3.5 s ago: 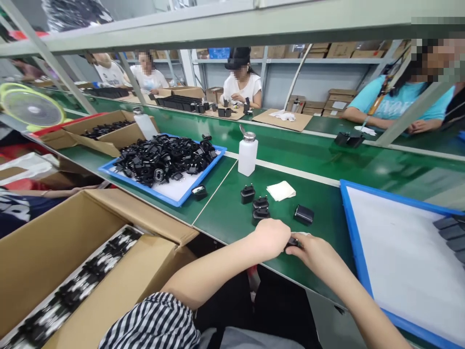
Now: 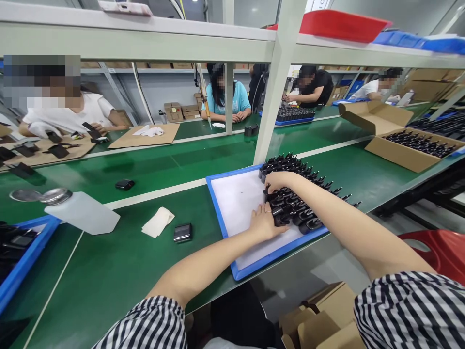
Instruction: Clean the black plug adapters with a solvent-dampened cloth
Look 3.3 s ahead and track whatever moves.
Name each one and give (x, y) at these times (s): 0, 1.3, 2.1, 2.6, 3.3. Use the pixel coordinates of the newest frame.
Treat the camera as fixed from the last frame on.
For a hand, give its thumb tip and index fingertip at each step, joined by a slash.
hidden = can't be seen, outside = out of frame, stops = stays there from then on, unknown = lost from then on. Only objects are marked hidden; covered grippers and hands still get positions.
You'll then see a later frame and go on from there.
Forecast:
bunch of black plug adapters: (277, 206) (281, 203) (257, 174) stops
black adapter housing: (125, 184) (125, 184) (125, 184) (125, 184) (171, 235)
left hand: (291, 228)/(270, 201) (290, 214)/(260, 196) (264, 183)/(247, 170) (212, 255)/(204, 239) (184, 250)/(177, 215)
right hand: (268, 195)/(266, 191) (270, 201)/(266, 195) (245, 158)/(244, 156) (191, 169)/(194, 161) (189, 239)/(178, 222)

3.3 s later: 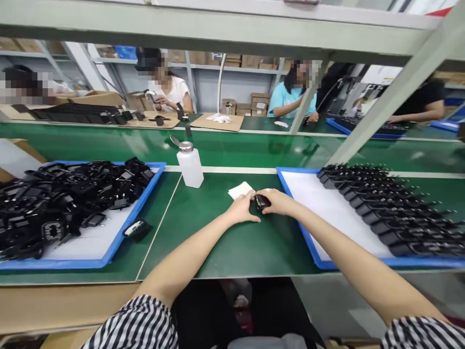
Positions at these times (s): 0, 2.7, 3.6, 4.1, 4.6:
white cloth: (240, 190) (240, 190) (240, 190) (240, 190) (222, 223)
black adapter housing: (254, 207) (295, 220) (254, 224) (234, 233) (234, 234)
black adapter housing: (262, 202) (290, 215) (248, 217) (230, 222) hidden
black pronged plug cover: hidden (355, 280) (302, 265) (289, 223) (289, 223)
left hand: (261, 221)/(254, 189) (364, 228)/(353, 232) (256, 232)/(248, 210) (244, 247)/(227, 214) (240, 240)/(231, 219)
right hand: (264, 213)/(255, 196) (346, 269)/(339, 267) (300, 275)/(294, 263) (249, 191)/(254, 189) (231, 224)/(215, 217)

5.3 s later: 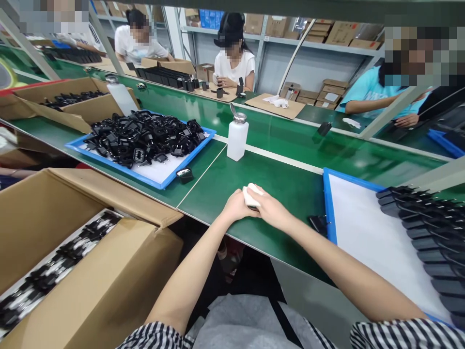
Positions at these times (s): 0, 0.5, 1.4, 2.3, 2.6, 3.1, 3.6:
white cloth: (251, 195) (296, 188) (291, 192) stops
black adapter housing: (256, 206) (255, 205) (261, 214) (266, 217) (264, 216) (272, 218) (272, 215)
black pronged plug cover: (318, 224) (318, 224) (284, 205) (278, 205) (267, 212) (273, 213) (273, 212)
left hand: (260, 215)/(256, 196) (262, 217)/(255, 192) (259, 222)/(256, 207) (262, 225)/(255, 210) (266, 222)/(261, 205) (267, 222)/(266, 208) (266, 218)/(264, 217)
right hand: (263, 200)/(249, 188) (301, 189)/(298, 178) (278, 202)/(276, 202) (276, 209)/(274, 202) (268, 219)/(263, 205) (273, 222)/(267, 212) (272, 223)/(274, 214)

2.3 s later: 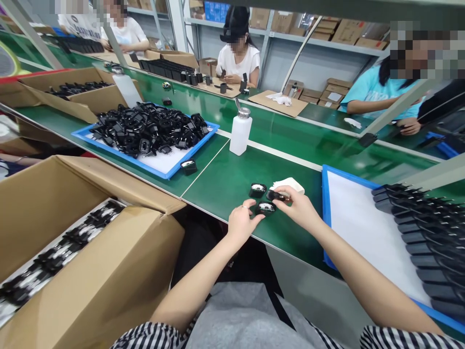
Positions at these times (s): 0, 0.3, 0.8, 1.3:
black pronged plug cover: (278, 196) (267, 203) (272, 204) (272, 203)
left hand: (262, 215)/(255, 202) (265, 212)/(261, 197) (267, 212)/(266, 200) (266, 208)/(264, 207)
right hand: (275, 199)/(273, 194) (267, 209)/(263, 197) (272, 212)/(267, 203) (271, 213)/(273, 206)

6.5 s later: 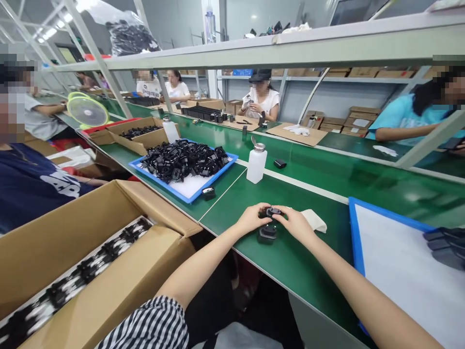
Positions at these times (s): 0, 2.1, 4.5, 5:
left hand: (271, 220)/(272, 208) (275, 248)/(264, 215) (176, 243)/(173, 247) (213, 285)/(212, 275)

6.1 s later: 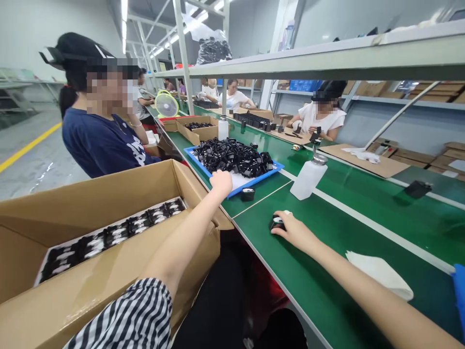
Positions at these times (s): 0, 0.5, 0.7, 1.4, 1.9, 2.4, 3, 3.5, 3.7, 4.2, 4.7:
black adapter housing: (278, 224) (271, 224) (271, 224) (271, 224) (271, 224) (273, 224) (273, 227) (271, 227) (274, 227) (275, 229) (285, 238)
black pronged plug cover: hidden hidden hidden (275, 184) (277, 206) (286, 211) (276, 220) (274, 224) (277, 224) (277, 225) (286, 233)
left hand: (227, 182)/(226, 178) (222, 175)/(221, 173) (223, 176)/(221, 171) (263, 183)/(262, 188) (273, 208)/(263, 211) (268, 216)/(268, 206) (273, 244)/(270, 219) (274, 233)/(274, 218) (274, 232)/(275, 220) (273, 234)/(271, 225) (278, 245)/(275, 240)
right hand: (274, 229)/(274, 217) (288, 234)/(285, 218) (294, 232)/(290, 220) (300, 208)/(294, 201) (282, 216)/(277, 200) (282, 215)/(283, 210) (276, 223)/(270, 214) (274, 229)/(269, 217) (275, 229)/(273, 224) (275, 234)/(277, 227) (281, 242)/(279, 238)

